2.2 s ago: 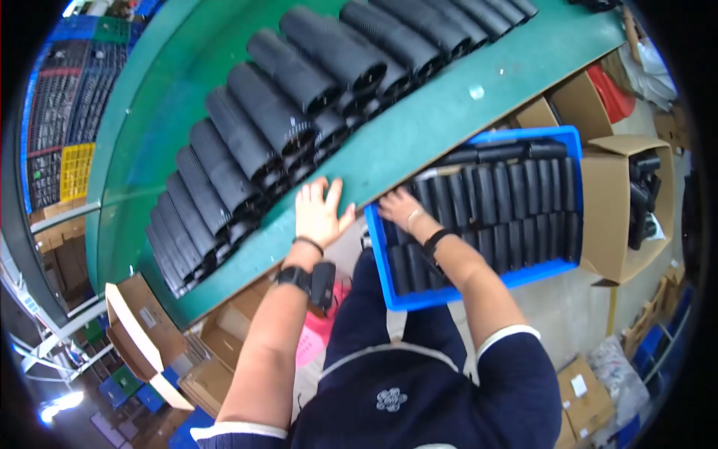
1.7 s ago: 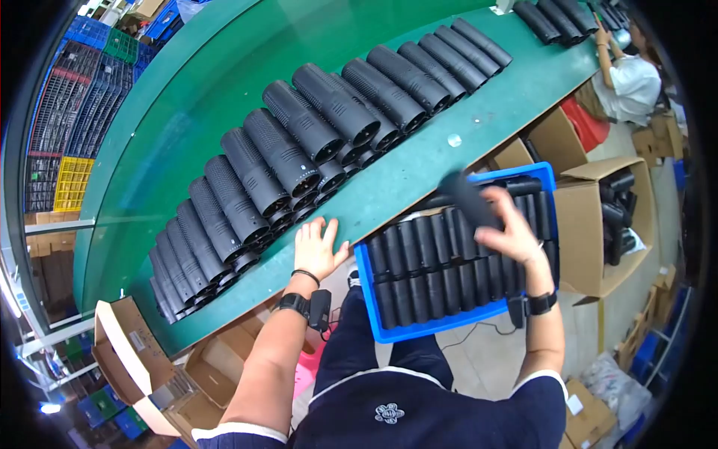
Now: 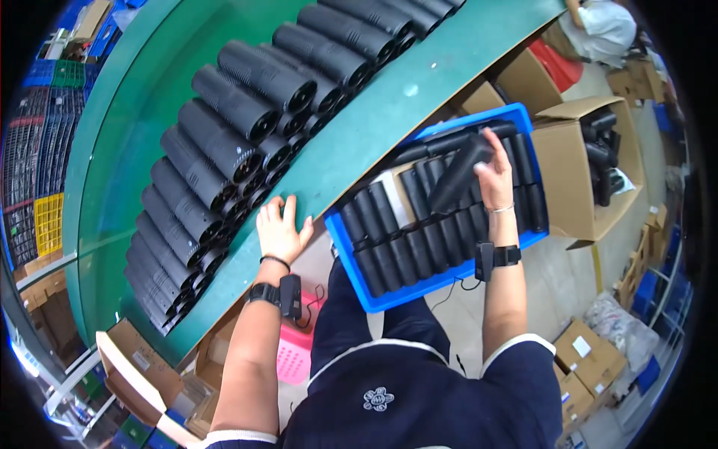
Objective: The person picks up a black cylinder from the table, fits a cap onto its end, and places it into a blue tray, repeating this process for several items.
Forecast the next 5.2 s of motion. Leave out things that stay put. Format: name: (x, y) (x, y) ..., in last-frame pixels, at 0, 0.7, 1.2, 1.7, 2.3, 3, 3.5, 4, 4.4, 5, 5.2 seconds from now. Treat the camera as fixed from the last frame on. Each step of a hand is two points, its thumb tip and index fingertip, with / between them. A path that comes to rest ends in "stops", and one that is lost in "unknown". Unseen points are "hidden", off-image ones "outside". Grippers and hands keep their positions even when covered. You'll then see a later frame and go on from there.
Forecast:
black plastic cylinder: (460, 174) outside hidden hidden hidden hidden hidden hidden hidden hidden hidden
black plastic cylinder: (415, 193) (415, 193) (415, 193) (414, 197) (490, 70) hidden hidden hidden hidden hidden hidden
black plastic cylinder: (384, 208) (384, 208) (384, 208) (384, 208) (384, 208) (384, 208) (386, 204) (460, 114) (303, 51) stops
right hand: (475, 165)/(484, 129) outside (469, 1)/(457, 4) (407, 195)/(405, 191) (509, 131)/(496, 91) (432, 125)/(430, 130) (379, 200)/(389, 176) (501, 150)/(506, 118) (337, 61)/(361, 44) (360, 208)/(367, 191) (372, 203)/(383, 181)

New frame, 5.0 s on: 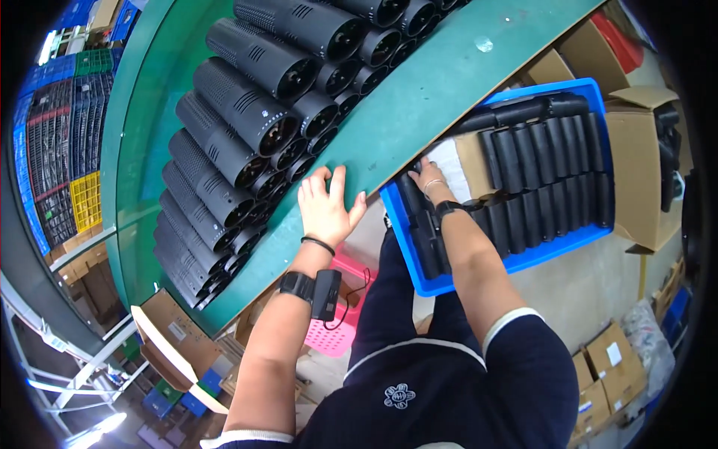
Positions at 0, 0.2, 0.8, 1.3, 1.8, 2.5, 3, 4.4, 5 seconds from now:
black plastic cylinder: (424, 185) (437, 182) (575, 109) (597, 6) outside outside hidden hidden hidden
black plastic cylinder: (411, 196) (411, 196) (411, 196) (411, 196) (411, 196) (411, 196) (411, 190) outside hidden
left hand: (359, 195)/(341, 168) (361, 194)/(342, 165) (353, 191)/(336, 165) (355, 195)/(338, 169) (360, 197)/(342, 171) (359, 203)/(342, 177) (356, 194)/(339, 167) (366, 154)/(341, 141) (357, 153)/(336, 139)
right hand: (416, 174)/(425, 157) (430, 171)/(444, 147) (602, 127)/(580, 108) (623, 39)/(608, 25) outside outside (412, 185)/(420, 168) outside (499, 158)/(512, 135)

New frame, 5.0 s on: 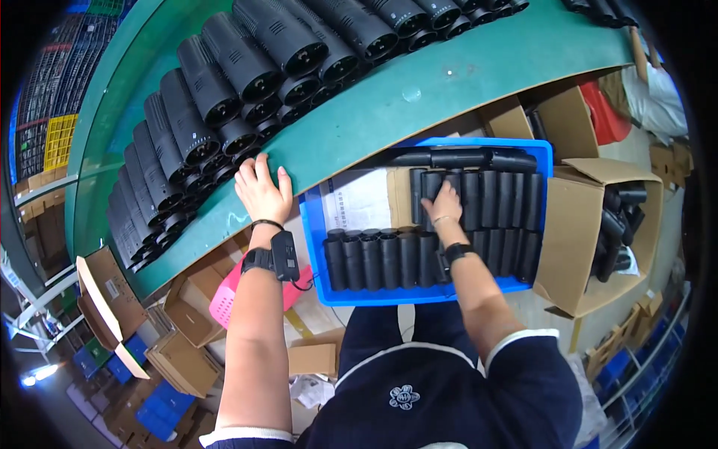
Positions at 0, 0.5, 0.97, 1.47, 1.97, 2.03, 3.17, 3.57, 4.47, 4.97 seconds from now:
black plastic cylinder: (433, 195) (474, 196) (530, 134) outside outside outside hidden hidden hidden hidden
black plastic cylinder: (417, 196) (417, 196) (417, 196) (417, 196) (417, 196) (417, 196) (350, 198) (470, 179) hidden hidden
black plastic cylinder: hidden hidden hidden hidden hidden hidden (392, 170) (392, 170) (392, 170) (409, 166)
right hand: (426, 201)/(446, 182) (469, 208)/(483, 165) (529, 151)/(542, 111) outside outside outside (354, 219)/(361, 185) (468, 208)/(459, 156) (435, 108)/(422, 103) (406, 168)/(404, 161)

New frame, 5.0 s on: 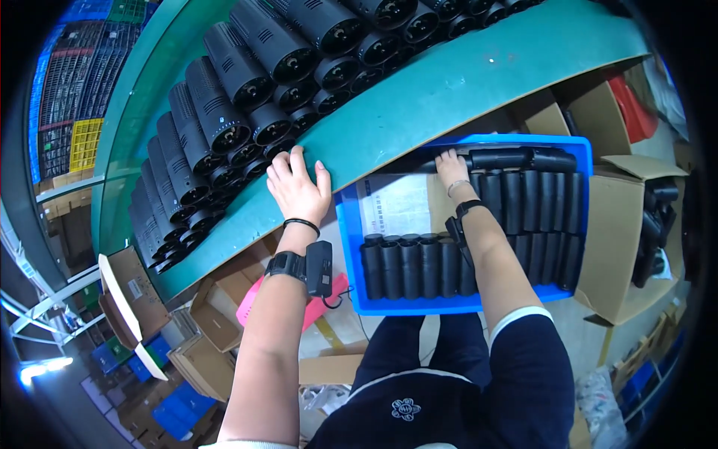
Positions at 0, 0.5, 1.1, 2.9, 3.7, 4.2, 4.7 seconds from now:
black plastic cylinder: (444, 164) (550, 140) outside hidden hidden hidden hidden
black plastic cylinder: hidden (447, 208) (447, 208) (447, 208) (497, 187) (557, 147) outside
right hand: (442, 166)/(439, 159) (553, 151)/(540, 112) outside (476, 136)/(472, 139) (489, 216)/(488, 182) (538, 186)/(543, 159) (578, 9)/(592, 6)

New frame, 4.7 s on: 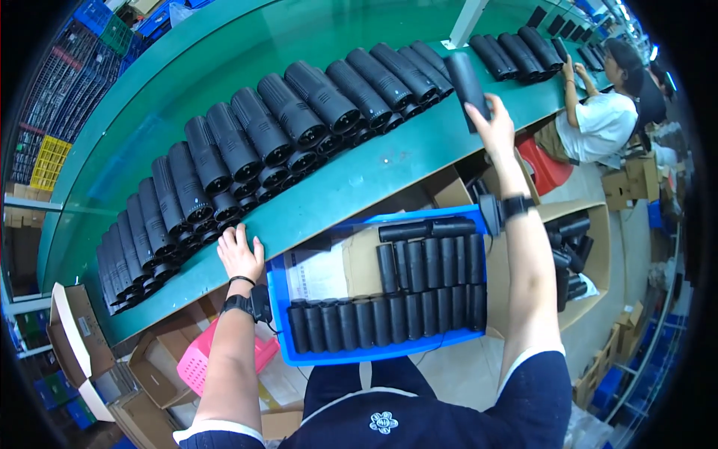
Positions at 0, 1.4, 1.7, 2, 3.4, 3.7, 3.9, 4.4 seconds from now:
black plastic cylinder: (387, 267) (359, 281) (400, 236) (375, 77) hidden hidden hidden hidden
black plastic cylinder: (402, 265) (402, 265) (402, 265) (402, 265) (404, 75) hidden hidden hidden
black plastic cylinder: (405, 231) (405, 231) (405, 231) (405, 231) (405, 231) (405, 231) (405, 231) (388, 242)
right hand: (467, 107)/(484, 98) (366, 307)/(357, 289) (399, 276)/(393, 250) (374, 112)/(396, 109) (408, 89)/(428, 72) (431, 150)/(426, 162) (386, 240)/(386, 247) (373, 248)/(378, 243)

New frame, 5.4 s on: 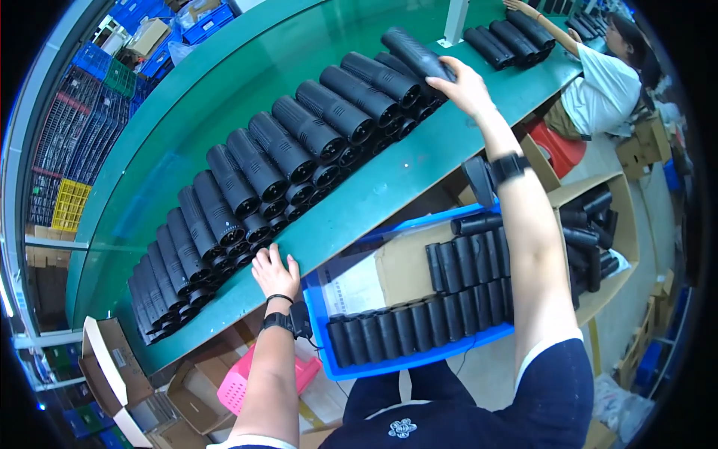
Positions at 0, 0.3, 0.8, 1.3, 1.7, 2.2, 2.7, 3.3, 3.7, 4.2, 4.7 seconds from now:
black plastic cylinder: (477, 223) (477, 223) (470, 221) (472, 224) (480, 228) (340, 99) (330, 100) (322, 102) (322, 102) hidden hidden
black plastic cylinder: hidden hidden hidden hidden (431, 268) (431, 268) (431, 268) (439, 268) (437, 134) hidden hidden
right hand: (432, 78)/(445, 56) (448, 75)/(448, 65) (464, 218)/(480, 213) (469, 214)/(479, 211) (469, 231)/(480, 221) (366, 136)/(375, 98) (469, 205)/(471, 203) (441, 261)/(453, 234) (465, 160)/(481, 134) (444, 123)/(446, 121) (457, 252)/(466, 229)

